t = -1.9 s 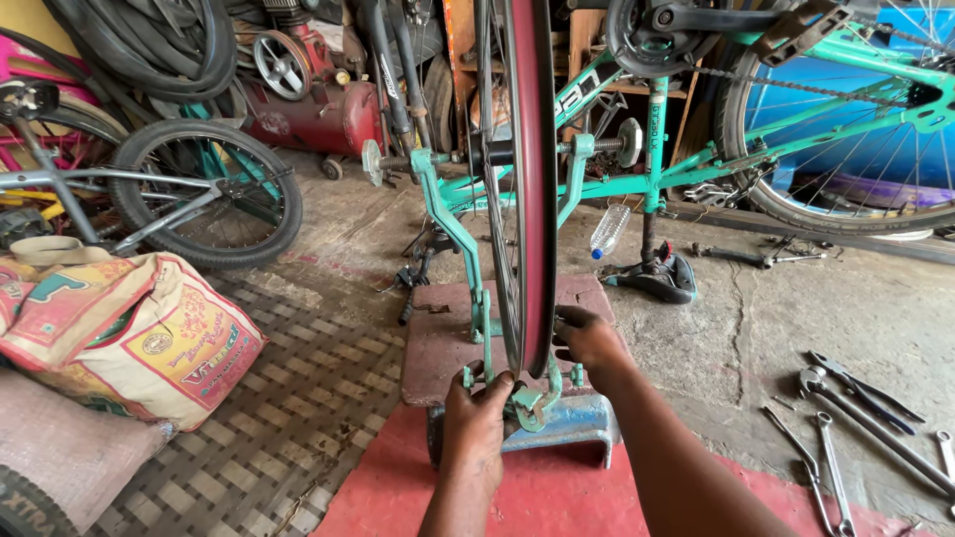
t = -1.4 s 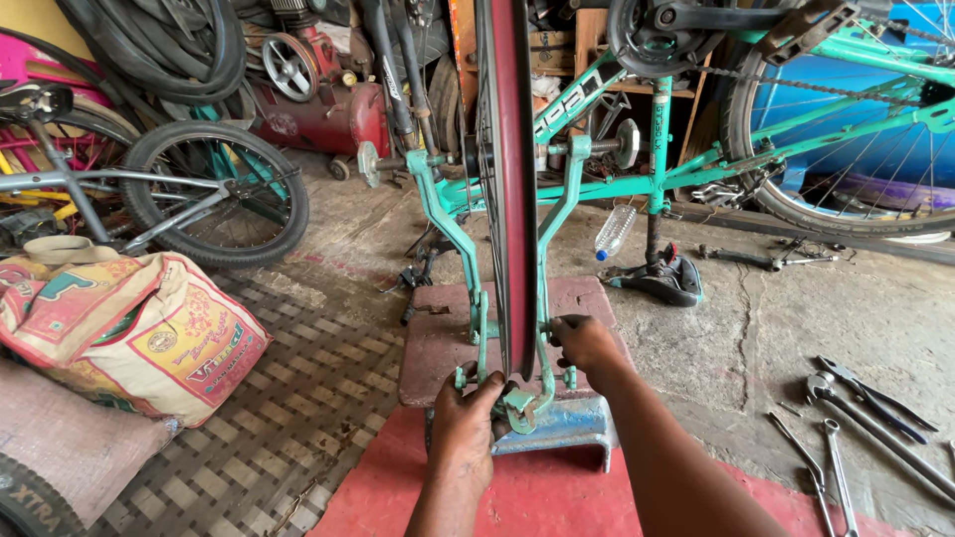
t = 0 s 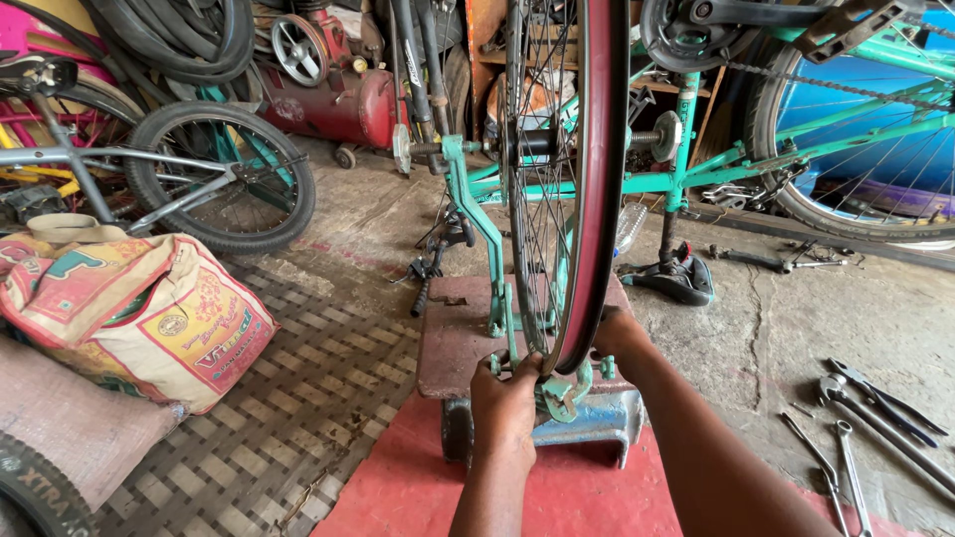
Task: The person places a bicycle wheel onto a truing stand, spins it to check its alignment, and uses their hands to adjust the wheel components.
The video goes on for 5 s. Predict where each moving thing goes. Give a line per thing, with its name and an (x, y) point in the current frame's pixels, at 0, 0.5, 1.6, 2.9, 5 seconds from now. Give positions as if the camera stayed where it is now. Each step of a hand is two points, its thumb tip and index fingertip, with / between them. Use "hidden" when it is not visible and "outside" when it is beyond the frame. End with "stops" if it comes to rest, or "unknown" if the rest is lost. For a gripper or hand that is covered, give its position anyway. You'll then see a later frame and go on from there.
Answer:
left hand: (535, 355)/(522, 360) (533, 355)/(518, 357) (488, 330)/(486, 356) (507, 301)/(510, 329) unknown
right hand: (576, 328)/(579, 327) (583, 328)/(584, 314) (633, 146)/(605, 159) (610, 330)/(606, 297) unknown

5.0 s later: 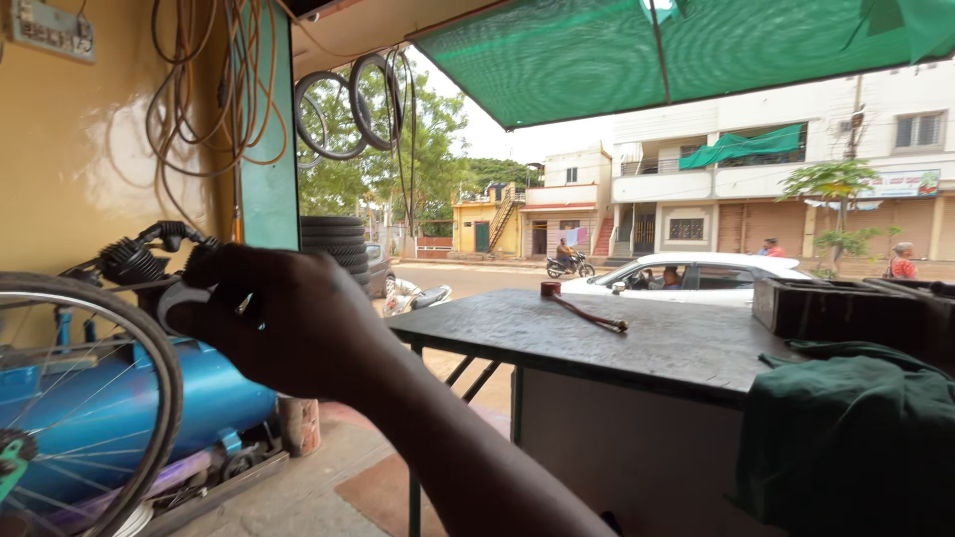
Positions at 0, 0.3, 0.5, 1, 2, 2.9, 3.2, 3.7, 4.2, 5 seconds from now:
right hand: (171, 329)/(185, 286) (167, 257)/(181, 225) (196, 240)/(207, 210) (344, 224)/(334, 233) (280, 180)/(221, 209) outside outside unknown

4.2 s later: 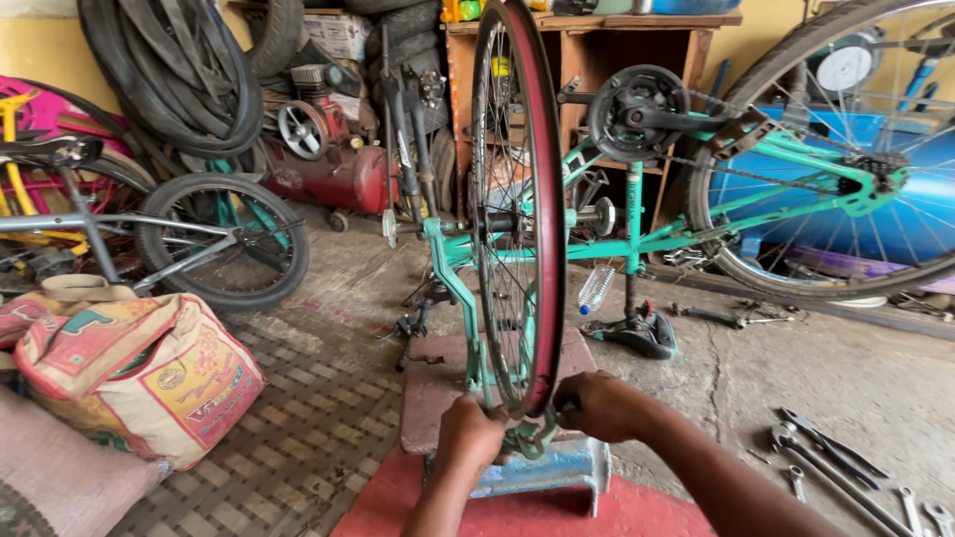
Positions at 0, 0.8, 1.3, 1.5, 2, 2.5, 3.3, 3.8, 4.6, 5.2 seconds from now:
left hand: (506, 406)/(498, 413) (467, 293)/(438, 279) (400, 211)/(395, 220) (397, 224)/(392, 227) (482, 375)/(470, 381) (488, 406)/(477, 397) (481, 391)/(472, 377) (480, 391)/(474, 374) (507, 438)/(495, 396) (541, 457)/(519, 410)
right hand: (558, 419)/(558, 405) (599, 258)/(610, 234) (576, 227)/(585, 208) (576, 239)/(585, 217) (585, 290)/(584, 277) (561, 335)/(560, 333) (583, 388)/(579, 366) (582, 389)/(577, 366) (580, 387)/(576, 370) (567, 368)/(560, 359)

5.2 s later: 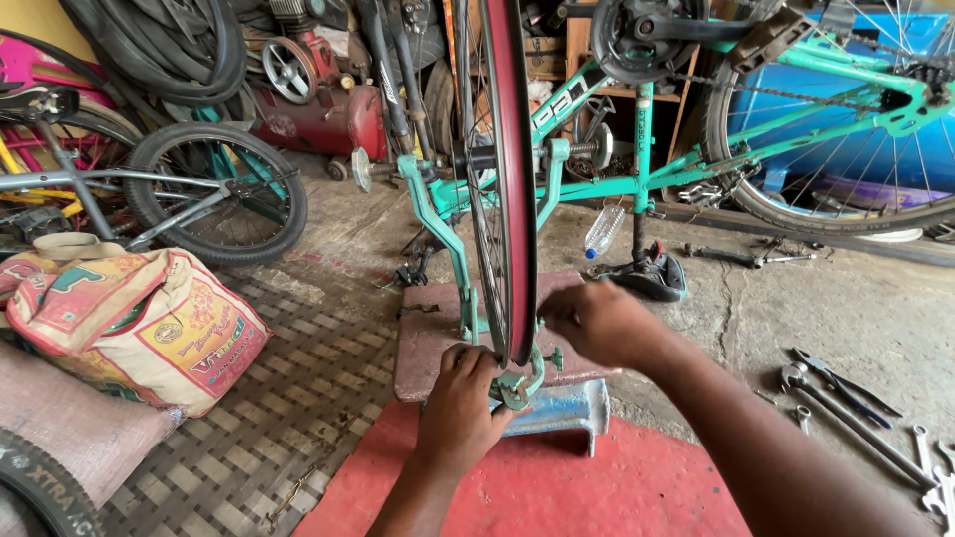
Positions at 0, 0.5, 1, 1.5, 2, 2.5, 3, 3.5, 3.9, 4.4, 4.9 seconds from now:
bicycle wheel with red rim tape: (498, 155) (496, 154) (485, 167) (486, 177) (461, 158) (431, 169) (431, 169) (465, 163) (427, 170) stops
left hand: (523, 410)/(499, 363) (521, 408)/(498, 371) (523, 394)/(503, 336) (513, 339)/(513, 321) (466, 296)/(458, 264) (350, 146)/(334, 172) (337, 168)/(315, 159) (458, 120)/(424, 87) (901, 347)/(854, 296) (922, 460)/(893, 402) (925, 386)/(874, 341)
right hand: (547, 317)/(541, 308) (567, 342)/(552, 291) (540, 278)/(536, 243) (551, 265)/(553, 238) (572, 206)/(578, 179) (563, 176)/(573, 154) (566, 191)/(571, 136) (610, 265)/(620, 252) (713, 405)/(727, 391) outside (747, 535)/(753, 510)

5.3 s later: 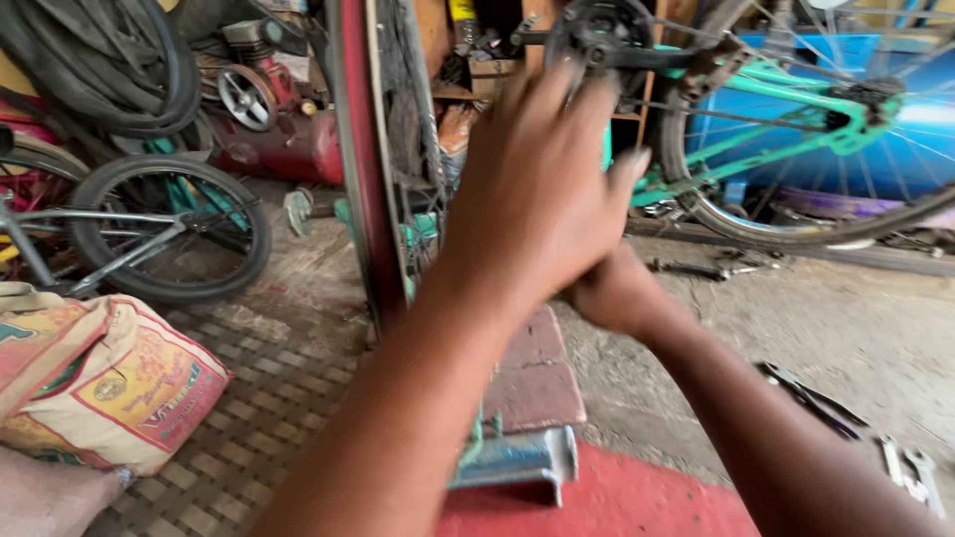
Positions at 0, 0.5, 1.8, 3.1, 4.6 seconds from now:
left hand: (634, 163)/(597, 94) outside outside outside outside
right hand: (552, 274)/(547, 251) outside outside outside outside

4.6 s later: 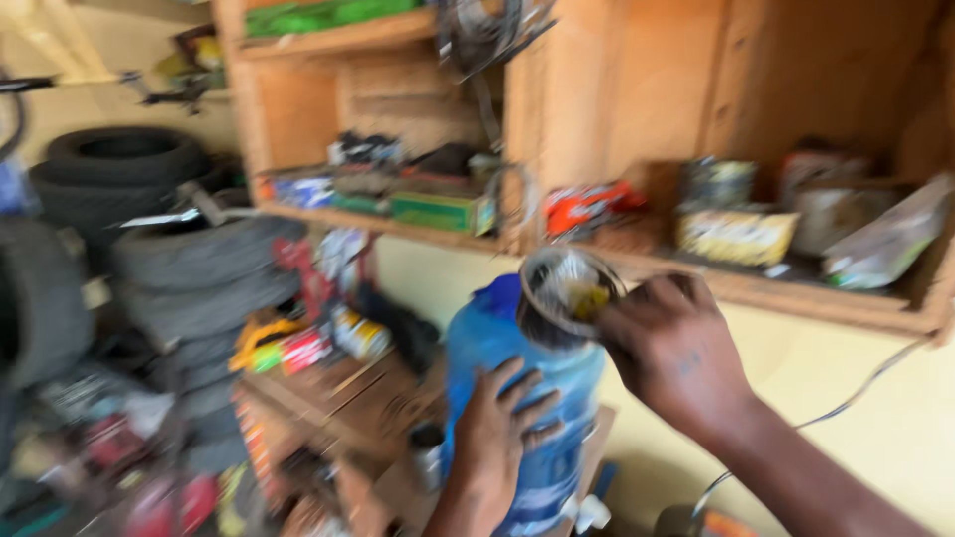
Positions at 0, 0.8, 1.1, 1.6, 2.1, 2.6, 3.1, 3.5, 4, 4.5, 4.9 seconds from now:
small round metal tin of parts: (567, 298) hidden hidden hidden hidden hidden outside outside outside stops

